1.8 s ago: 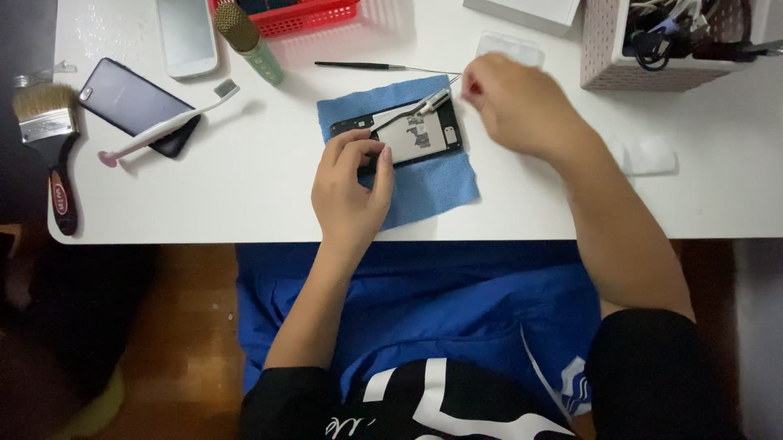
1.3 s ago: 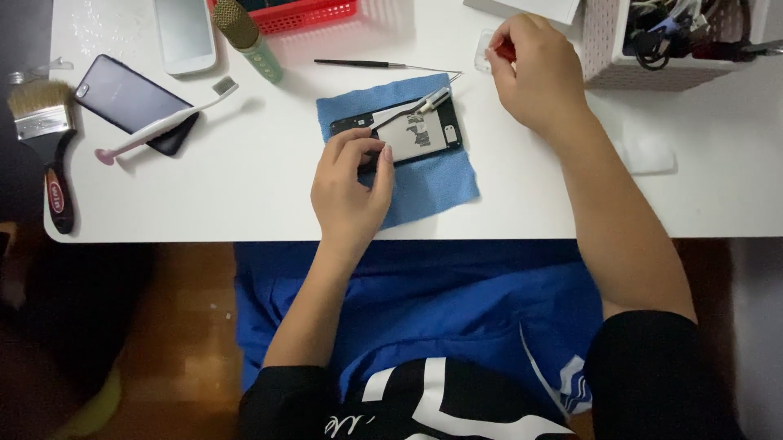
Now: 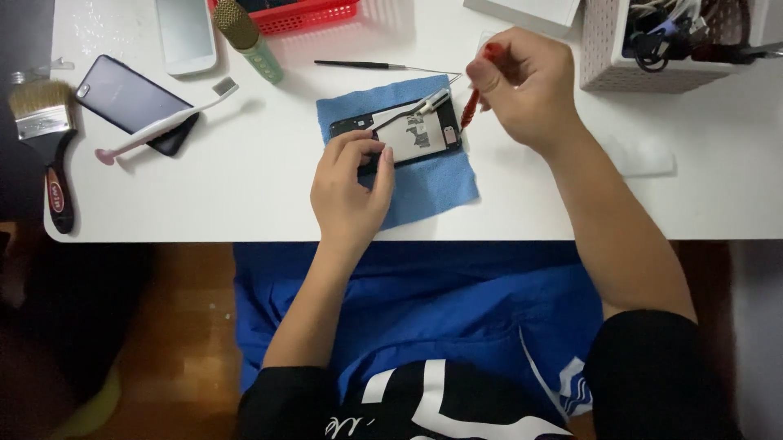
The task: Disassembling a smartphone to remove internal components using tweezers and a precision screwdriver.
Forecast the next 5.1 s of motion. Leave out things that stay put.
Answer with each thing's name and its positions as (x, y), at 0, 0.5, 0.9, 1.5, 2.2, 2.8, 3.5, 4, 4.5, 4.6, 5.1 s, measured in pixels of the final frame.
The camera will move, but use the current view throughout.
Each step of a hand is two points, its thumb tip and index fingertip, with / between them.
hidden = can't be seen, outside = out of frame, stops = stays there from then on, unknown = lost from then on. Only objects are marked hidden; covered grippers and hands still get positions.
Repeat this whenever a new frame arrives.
red precision screwdriver: (476, 95) (464, 106) (459, 109) (454, 105) (450, 102) (453, 102) (462, 103) (451, 106) (453, 108) (454, 109) (444, 106)
metal tweezers with dark grip: (412, 109) (412, 108) (410, 109) (410, 109) (409, 109) (426, 101) (430, 98) stops
left hand: (386, 150)/(385, 148) (386, 149)/(386, 149) (386, 150)/(384, 150) (384, 148)/(384, 150) (384, 149)/(384, 150) (435, 144)/(433, 111) (455, 133)/(447, 122) (459, 137)/(439, 128) (455, 142)/(450, 130) (458, 143)/(444, 128) (447, 128)/(431, 114)
right hand: (469, 63)/(478, 71) (452, 79)/(466, 87) (440, 118)/(447, 101) (434, 112)/(424, 80) (442, 110)/(420, 72) (447, 109)/(424, 78) (454, 90)/(431, 70) (452, 95)/(430, 76) (454, 93)/(432, 76) (450, 92)/(432, 77) (446, 97)/(422, 80)

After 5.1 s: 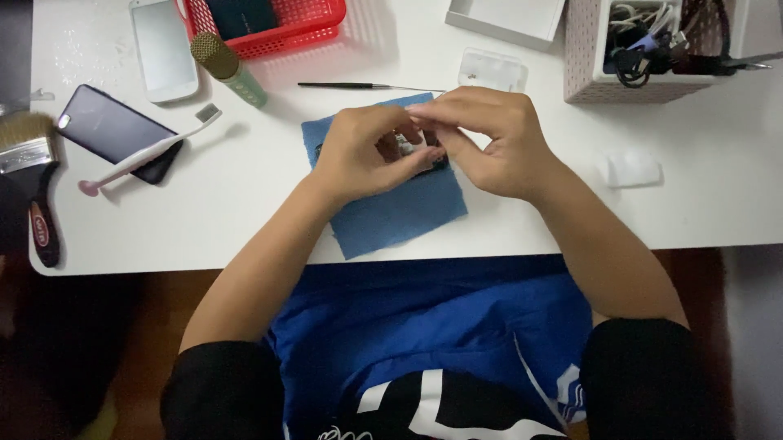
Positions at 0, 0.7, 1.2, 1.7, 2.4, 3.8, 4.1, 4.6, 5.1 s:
red precision screwdriver: (431, 133) (436, 147) (437, 139) (441, 128) (442, 117) (521, 39) (484, 85) (457, 120) (451, 127)
left hand: (435, 152)/(419, 138) (423, 151)/(406, 153) (424, 149)/(408, 148) (423, 151)/(399, 157) (418, 148)/(402, 153) (415, 146)/(398, 157) (402, 143)/(405, 151) (425, 177)/(406, 148) (421, 165)/(410, 151)
right hand: (433, 124)/(407, 110) (416, 141)/(414, 130) (418, 135)/(411, 106) (432, 113)/(415, 90) (445, 102)/(425, 70) (557, 9)/(553, 2) (486, 52)/(493, 21) (447, 94)/(448, 76) (431, 113)/(437, 100)

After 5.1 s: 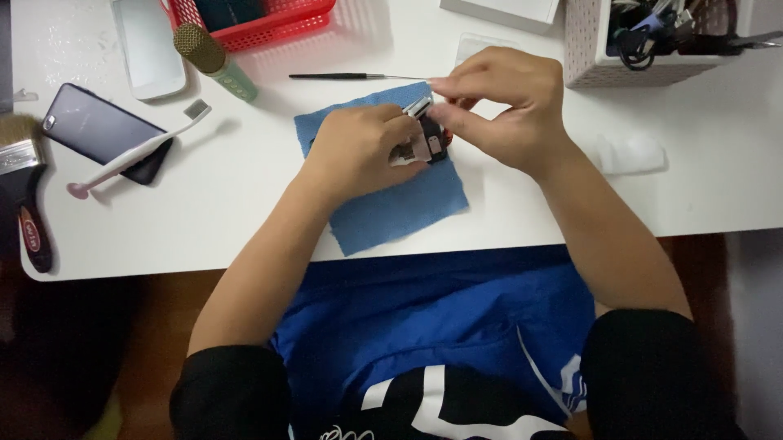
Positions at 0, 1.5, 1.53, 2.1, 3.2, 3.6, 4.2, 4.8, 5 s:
red precision screwdriver: (449, 117) (445, 114) (445, 116) (445, 116) (447, 113) (446, 113) (441, 105) (441, 107) (439, 97)
right hand: (427, 104)/(433, 89) (445, 89)/(414, 73) (439, 94)/(414, 77) (421, 109)/(410, 89) (450, 85)/(423, 63) (446, 86)/(418, 62) (417, 107)/(410, 71) (429, 96)/(413, 71) (438, 96)/(416, 65)

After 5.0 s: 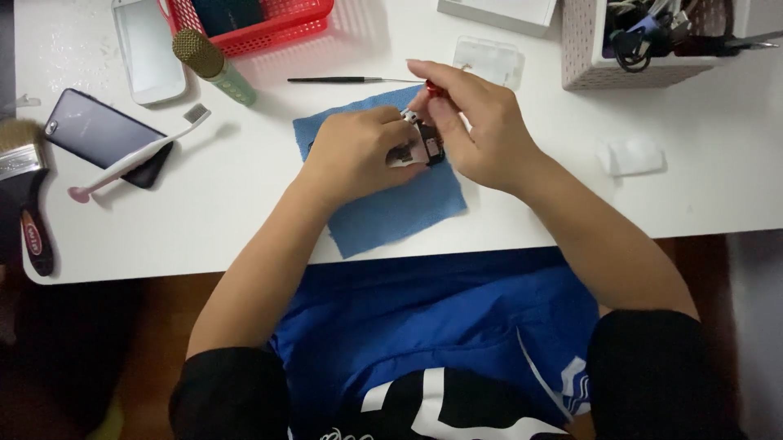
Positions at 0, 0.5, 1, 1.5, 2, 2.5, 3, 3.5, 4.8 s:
red precision screwdriver: (436, 100) (434, 103) (436, 109) (454, 107) (451, 139) (450, 141) (448, 145) (447, 144) (481, 62)
right hand: (434, 99)/(412, 69) (426, 104)/(408, 70) (438, 95)/(411, 66) (458, 75)/(437, 41) (454, 155)/(447, 150) (452, 155)/(450, 157) (455, 151)/(452, 153) (454, 148)/(451, 149) (474, 65)/(474, 63)

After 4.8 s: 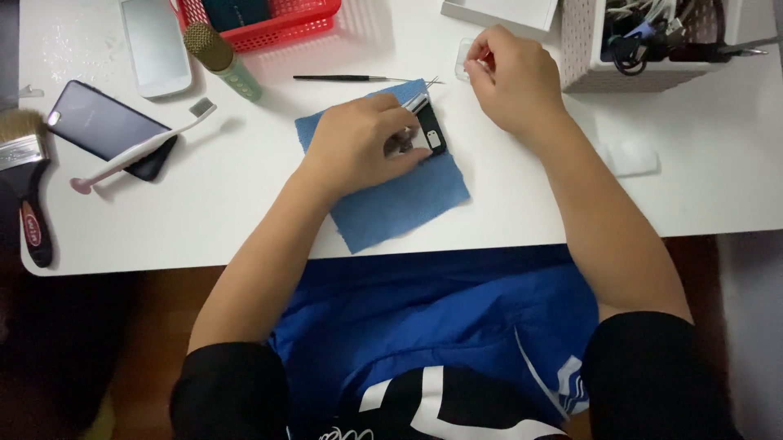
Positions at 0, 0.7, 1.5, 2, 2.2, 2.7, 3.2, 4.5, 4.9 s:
opened black smartphone: (389, 141) (383, 145) (386, 158) (386, 158) (388, 157) (392, 164) (394, 131) (396, 140) (388, 157)
red precision screwdriver: (481, 62) (435, 110) (454, 90) (439, 111) (440, 112) (445, 116) (472, 123) (464, 97) (459, 97)
metal tweezers with dark grip: (412, 103) (395, 92) (369, 74) stops
left hand: (423, 153)/(406, 140) (373, 95)/(366, 99) (402, 111)/(368, 127) (411, 121)/(370, 123) (418, 127)/(374, 125) (420, 135)/(382, 134) (394, 87)/(367, 116) (384, 90)/(349, 127) (403, 114)/(360, 145)
right hand: (475, 66)/(474, 64) (411, 167)/(413, 102) (429, 140)/(440, 86) (419, 178)/(430, 121) (420, 180)/(433, 121) (425, 164)/(428, 133) (438, 103)/(446, 128) (435, 93)/(423, 112) (432, 91)/(421, 106)

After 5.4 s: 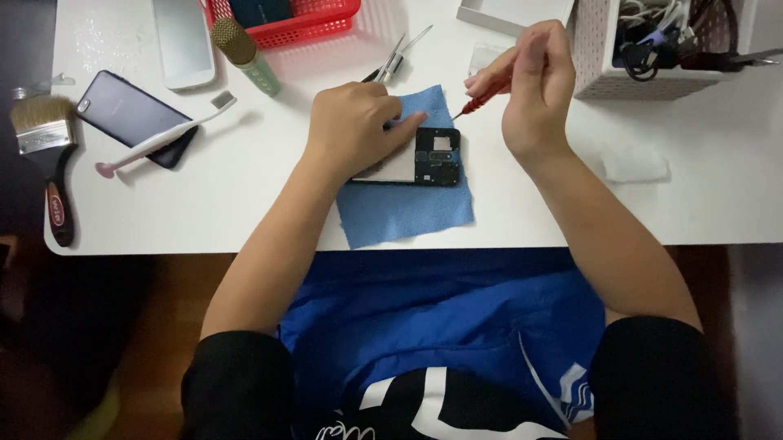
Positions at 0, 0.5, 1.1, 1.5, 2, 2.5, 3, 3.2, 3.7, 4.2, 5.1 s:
red precision screwdriver: (485, 95) (485, 100) (467, 100) (463, 105) (464, 100) (467, 98) (465, 99) (465, 99) (467, 93) (461, 95) (463, 100)
left hand: (422, 115)/(381, 129) (430, 136)/(395, 128) stops
right hand: (537, 38)/(511, 51) (502, 62)/(490, 71) (459, 79)/(453, 37) (457, 85)/(437, 57) (476, 77)/(450, 43) (480, 66)/(455, 42) (461, 71)/(451, 41) (467, 68)/(454, 38) (479, 66)/(462, 29) (471, 72)/(449, 42) (458, 72)/(448, 42)

